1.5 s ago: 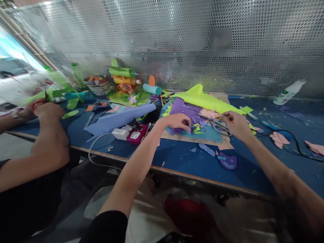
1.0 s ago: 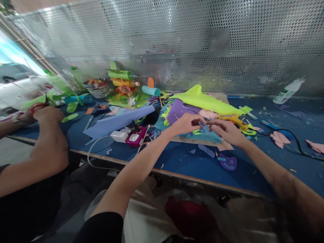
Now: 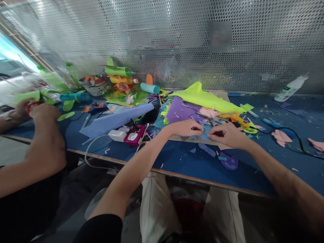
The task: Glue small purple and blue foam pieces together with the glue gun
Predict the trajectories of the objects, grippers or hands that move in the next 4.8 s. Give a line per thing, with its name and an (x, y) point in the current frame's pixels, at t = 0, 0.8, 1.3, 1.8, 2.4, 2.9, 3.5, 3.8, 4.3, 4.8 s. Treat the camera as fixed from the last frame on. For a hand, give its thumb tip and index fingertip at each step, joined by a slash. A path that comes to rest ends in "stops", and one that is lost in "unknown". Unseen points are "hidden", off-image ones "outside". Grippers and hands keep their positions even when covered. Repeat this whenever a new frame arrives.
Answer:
small light blue foam piece: (206, 132) (204, 138) (204, 139) (203, 140) (203, 134) (207, 122) (209, 129) stops
left hand: (203, 135)/(200, 139) (199, 141)/(196, 145) (198, 142)/(195, 145) (199, 143)/(195, 144) (197, 135)/(200, 137) (198, 126)/(200, 128) (208, 133)/(208, 129) (209, 130)/(209, 129) (204, 129)/(206, 131) (203, 130)/(203, 133)
right hand: (208, 137)/(209, 140) (205, 146)/(208, 148) (205, 146)/(208, 147) (205, 147)/(207, 146) (210, 141)/(206, 142) (217, 128)/(214, 130) (212, 129)/(216, 140) (211, 129)/(216, 137) stops

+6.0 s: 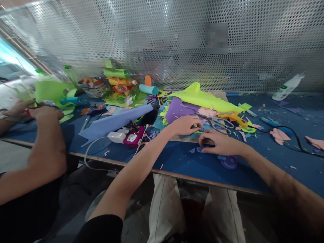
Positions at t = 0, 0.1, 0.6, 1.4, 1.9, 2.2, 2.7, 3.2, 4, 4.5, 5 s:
small blue foam strip: (200, 148) (200, 148) (203, 128) (206, 123) (208, 123) stops
left hand: (199, 128)/(200, 130) (199, 128)/(200, 130) (199, 122)/(204, 124) (203, 120)/(202, 124) (207, 125)/(203, 127) (207, 125)/(201, 129) (207, 126)/(200, 129) (208, 127)/(206, 128) (208, 125)/(203, 127) (208, 127)/(203, 128) (207, 126)/(207, 125)
right hand: (202, 151)/(201, 146) (202, 152)/(199, 145) (204, 132)/(203, 131) (209, 127)/(208, 127) (209, 125)/(208, 132) (213, 125)/(211, 121) (210, 127)/(210, 127) (213, 127)/(213, 128) (212, 126)/(212, 126) (213, 126)/(214, 128) (216, 126)/(215, 127)

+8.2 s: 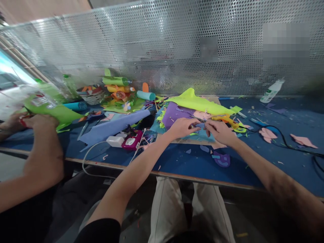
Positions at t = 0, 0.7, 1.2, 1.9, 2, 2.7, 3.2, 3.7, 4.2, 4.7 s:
small blue foam strip: (200, 126) (200, 123) (199, 126) (199, 123) (199, 124) (199, 123) (201, 123) (200, 122) (199, 120) (198, 119)
small blue foam oval: (205, 148) (205, 148) (205, 148) (205, 148) (205, 148) (204, 148) (206, 134) (207, 120) (202, 121) (204, 122)
left hand: (200, 129)/(200, 124) (200, 125)/(195, 127) (203, 131)/(199, 131) (202, 129)/(196, 138) (202, 128)/(196, 137) (199, 125)/(203, 121) (197, 125)/(203, 118) (196, 125)/(200, 123) (201, 122)/(200, 126) (199, 121)/(199, 121)
right hand: (206, 126)/(208, 133) (209, 124)/(204, 125) (205, 126)/(206, 133) (205, 126)/(203, 127) (205, 127)/(203, 127) (206, 153)/(206, 147) (205, 138)/(205, 137) (211, 127)/(207, 120) (205, 129)/(201, 116) (208, 122)/(208, 121)

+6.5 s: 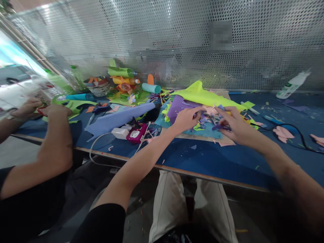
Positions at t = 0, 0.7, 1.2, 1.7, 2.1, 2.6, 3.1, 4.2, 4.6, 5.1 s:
rounded purple foam piece: hidden (216, 122) (214, 122) (212, 116) (213, 115) (212, 113) (210, 111) (214, 113) (216, 119) (211, 116)
left hand: (200, 114)/(205, 112) (207, 120)/(210, 119) (211, 123)/(212, 122) (208, 114)/(206, 115) (208, 114)/(206, 114) (211, 119)/(208, 120) (209, 116)/(209, 116) (208, 116)/(211, 111) (211, 120)/(212, 123) (208, 117)/(208, 117)

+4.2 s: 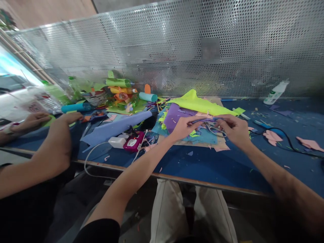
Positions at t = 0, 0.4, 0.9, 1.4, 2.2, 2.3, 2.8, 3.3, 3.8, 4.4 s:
rounded purple foam piece: (208, 120) (210, 126) (205, 123) (204, 127) stops
left hand: (202, 123)/(205, 118) (205, 127)/(207, 129) (202, 124)/(203, 124) (202, 127)/(202, 128) stops
right hand: (220, 121)/(216, 119) (222, 122)/(218, 119) (217, 124)/(212, 124) (216, 126)/(211, 126) (216, 128)/(213, 129) (218, 127)/(214, 128) (214, 136)/(205, 133) (217, 135)/(207, 134) (217, 135)/(210, 136) (216, 135)/(210, 137)

